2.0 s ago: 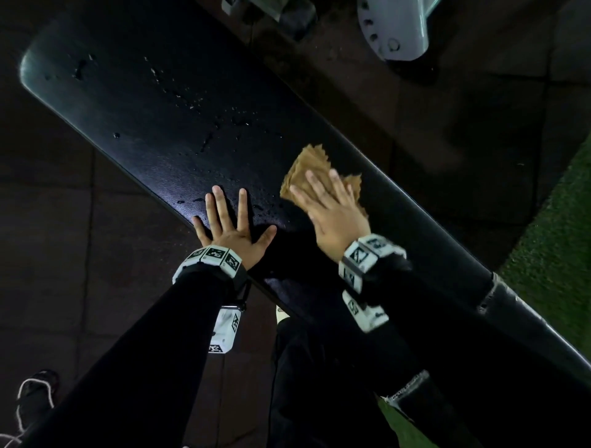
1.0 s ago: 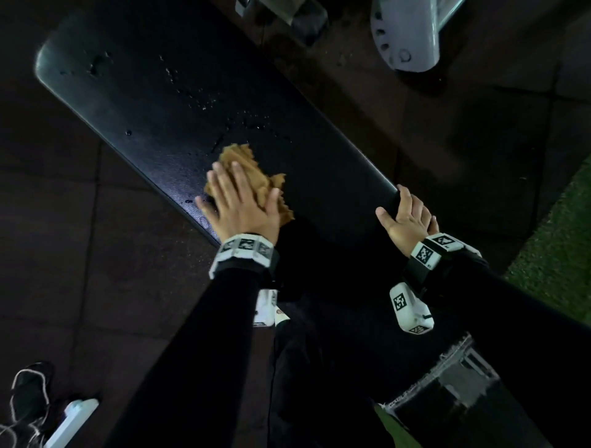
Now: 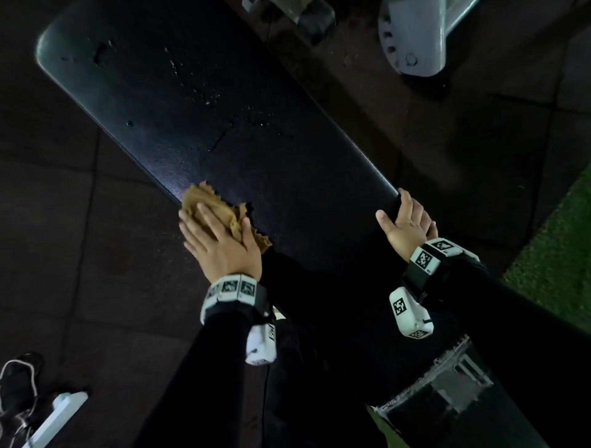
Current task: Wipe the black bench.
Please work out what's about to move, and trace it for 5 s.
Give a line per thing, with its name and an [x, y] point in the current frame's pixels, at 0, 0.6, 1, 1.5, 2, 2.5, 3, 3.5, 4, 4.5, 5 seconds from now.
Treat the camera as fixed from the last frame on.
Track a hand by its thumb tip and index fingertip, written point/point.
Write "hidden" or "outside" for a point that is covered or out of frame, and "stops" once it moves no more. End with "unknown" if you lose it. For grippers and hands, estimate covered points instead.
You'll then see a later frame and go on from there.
tan cleaning cloth: [220, 216] [213, 222] [244, 258] [162, 173] [145, 155] [212, 143] [149, 113] [209, 187] [196, 130] [234, 150] [222, 140]
left hand: [248, 220]/[202, 207] [234, 214]/[179, 219] [259, 250]/[215, 257] [188, 166]/[128, 167] [175, 153]/[123, 142] [241, 160]/[226, 127] [177, 116]/[151, 94] [230, 196]/[208, 171] [229, 137]/[195, 110] [191, 130]/[166, 107] [162, 121]/[137, 82]
right hand: [379, 210]/[401, 189] [378, 211]/[401, 187] [323, 164]/[349, 134] [323, 167]/[350, 137] [321, 160]/[350, 129] [321, 164]/[349, 134] [323, 167]/[350, 136] [323, 166]/[350, 136] [323, 167]/[351, 138] [323, 168]/[350, 136] [213, 150]/[214, 107]

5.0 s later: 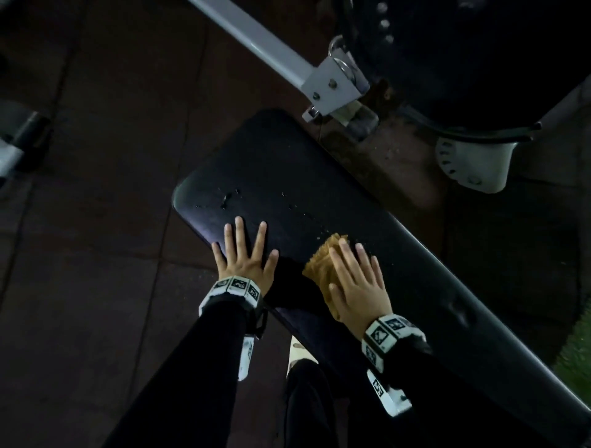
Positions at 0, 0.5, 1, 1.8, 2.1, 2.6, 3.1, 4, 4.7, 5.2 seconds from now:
tan cleaning cloth: [332, 270] [336, 263] [392, 233] [391, 226] [365, 225] [402, 234] [328, 162] [276, 139] [271, 124] [310, 161]
left hand: [277, 252]/[259, 222] [277, 251]/[260, 221] [277, 250]/[260, 219] [278, 250]/[262, 221] [278, 251]/[261, 221] [257, 214]/[228, 185] [258, 210]/[227, 186] stops
right hand: [331, 284]/[334, 249] [320, 290]/[318, 262] [374, 245]/[379, 216] [376, 234]/[379, 208] [346, 239]/[344, 209] [394, 235]/[403, 216] [323, 154]/[329, 142] [269, 161]/[254, 134] [263, 138]/[249, 113] [306, 182]/[293, 156]

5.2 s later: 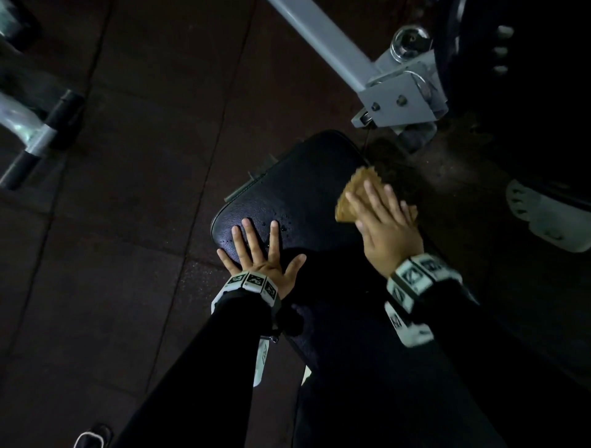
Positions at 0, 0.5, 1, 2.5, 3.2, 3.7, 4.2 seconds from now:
tan cleaning cloth: [368, 199] [342, 228] [349, 270] [256, 244] [313, 349] [287, 313] [270, 287]
left hand: [303, 250]/[269, 220] [305, 251]/[271, 219] [354, 276]/[317, 239] [281, 241]/[241, 223] [330, 345]/[275, 333] [294, 305]/[256, 307] [270, 276]/[241, 281]
right hand: [361, 225]/[350, 193] [326, 256]/[323, 221] [409, 269]/[440, 247] [409, 266]/[437, 245] stops

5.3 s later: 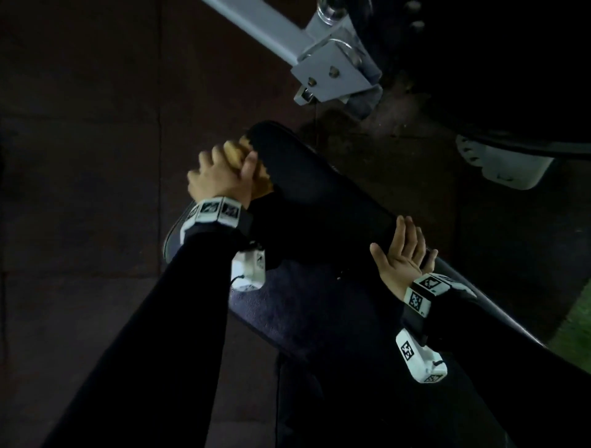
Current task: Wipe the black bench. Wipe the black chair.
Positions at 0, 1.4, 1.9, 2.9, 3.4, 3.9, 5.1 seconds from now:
tan cleaning cloth: [246, 166] [351, 208] [416, 256] [430, 266] [535, 346] outside hidden
left hand: [250, 153]/[217, 148] [375, 201]/[353, 180] [433, 262]/[425, 216] [360, 276]/[358, 239] [402, 282]/[393, 252] outside unknown
right hand: [372, 244]/[398, 217] [422, 266]/[435, 242] [457, 258]/[455, 242] [428, 260]/[428, 238] [528, 323]/[516, 323] outside unknown

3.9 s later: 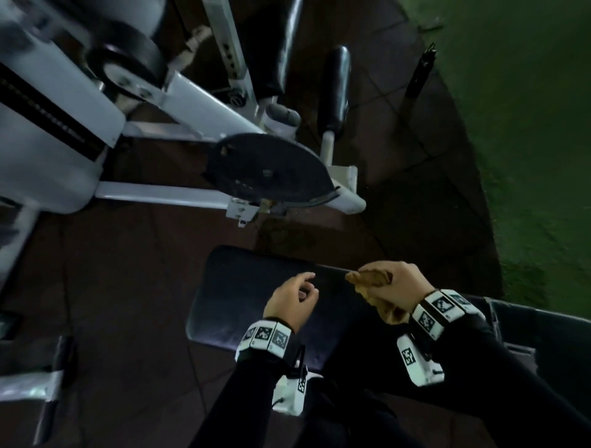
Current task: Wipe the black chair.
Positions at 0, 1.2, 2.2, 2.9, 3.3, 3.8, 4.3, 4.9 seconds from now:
tan cleaning cloth: [379, 292] [331, 355] outside outside outside outside outside [20, 52]
left hand: [315, 289]/[315, 275] [265, 382]/[258, 363] outside outside outside outside outside outside/[9, 32]
right hand: [367, 292]/[359, 277] [313, 365]/[296, 340] outside outside outside outside outside [14, 53]/[22, 40]

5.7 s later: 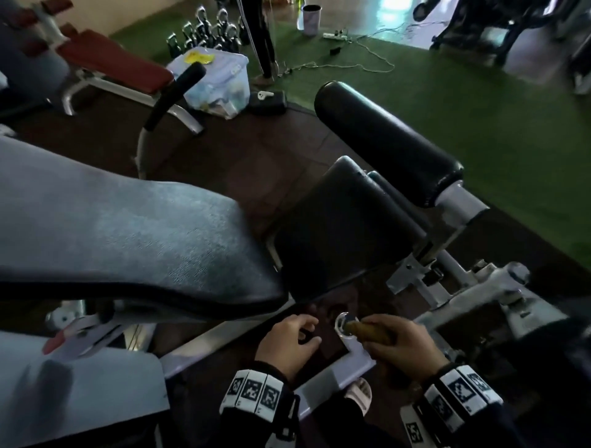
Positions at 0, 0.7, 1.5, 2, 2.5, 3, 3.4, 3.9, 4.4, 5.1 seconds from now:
tan cleaning cloth: [371, 334] [368, 270] [358, 249] [331, 241] [357, 234] [352, 260] [339, 238] [358, 245] [322, 218] [331, 210]
left hand: [322, 336]/[321, 319] [340, 264]/[339, 255] [316, 268]/[308, 240] [318, 270]/[308, 241] [317, 270]/[309, 245] [317, 271]/[309, 243] [317, 271]/[309, 242] [316, 258]/[299, 232] [312, 257]/[290, 230] [313, 257]/[291, 231]
right hand: [365, 349]/[360, 323] [361, 273]/[360, 256] [355, 268]/[355, 247] [327, 254]/[326, 240] [352, 245]/[355, 232] [353, 277]/[349, 256] [335, 251]/[336, 236] [354, 259]/[357, 242] [318, 231]/[316, 217] [327, 222]/[326, 208]

